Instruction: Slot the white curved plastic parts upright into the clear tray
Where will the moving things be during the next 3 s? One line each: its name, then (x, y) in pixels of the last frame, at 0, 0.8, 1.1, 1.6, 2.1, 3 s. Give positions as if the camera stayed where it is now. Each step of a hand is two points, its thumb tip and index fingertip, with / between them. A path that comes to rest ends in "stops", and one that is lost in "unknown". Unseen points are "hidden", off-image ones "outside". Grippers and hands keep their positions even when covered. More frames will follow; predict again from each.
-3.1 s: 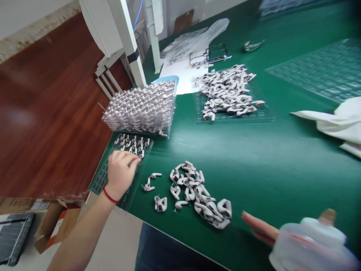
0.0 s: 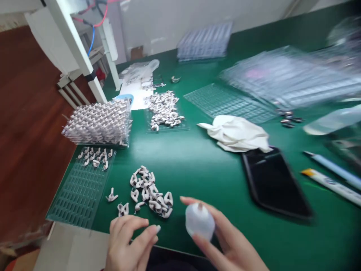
translucent squeeze bottle: (200, 221) (204, 211) (204, 211) (204, 211) hidden hidden
white wiping cloth: (237, 133) hidden hidden hidden (198, 135) (198, 135)
white curved plastic part: (157, 228) (171, 243) (198, 269) outside (75, 175) (94, 170)
left hand: (147, 236)/(157, 230) (162, 247)/(172, 246) (186, 270)/(194, 270) outside (75, 179)/(78, 177) (96, 172)/(96, 170)

